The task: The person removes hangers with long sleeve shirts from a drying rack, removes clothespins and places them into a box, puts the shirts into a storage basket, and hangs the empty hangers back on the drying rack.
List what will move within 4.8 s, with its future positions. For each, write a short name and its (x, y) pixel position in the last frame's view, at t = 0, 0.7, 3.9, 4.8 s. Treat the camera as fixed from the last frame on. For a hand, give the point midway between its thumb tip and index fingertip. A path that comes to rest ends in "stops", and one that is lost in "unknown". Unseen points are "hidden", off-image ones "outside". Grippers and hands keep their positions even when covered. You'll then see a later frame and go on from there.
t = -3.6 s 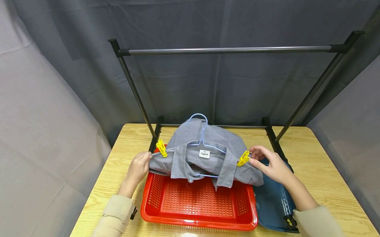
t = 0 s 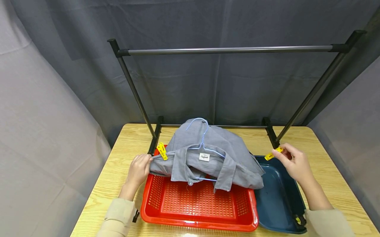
yellow clothespin: (273, 154) (277, 168) (268, 182) (268, 182)
right hand: (278, 152) (279, 164) (271, 164) (238, 143)

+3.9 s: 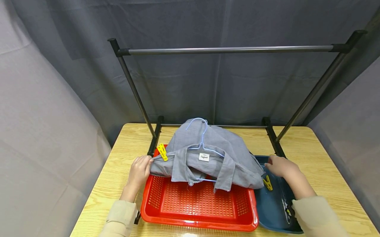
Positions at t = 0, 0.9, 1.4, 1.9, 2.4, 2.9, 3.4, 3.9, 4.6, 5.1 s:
right hand: (271, 164) (238, 142) (219, 142) (202, 140) (190, 144) (178, 145) (171, 147) (170, 150) stops

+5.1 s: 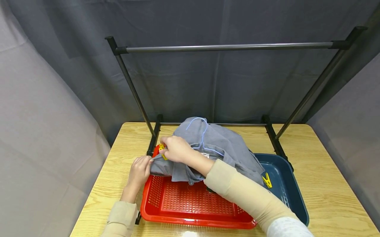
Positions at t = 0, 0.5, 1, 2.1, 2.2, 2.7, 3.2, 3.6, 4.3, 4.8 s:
yellow clothespin: (163, 151) (163, 150) (163, 148) (181, 145) (186, 144) (210, 139) (232, 143) (251, 144) (271, 164) (272, 182)
right hand: (169, 149) (169, 147) (169, 143) (187, 141) (191, 141) (216, 137) (237, 140) (255, 141) (274, 158) (275, 177)

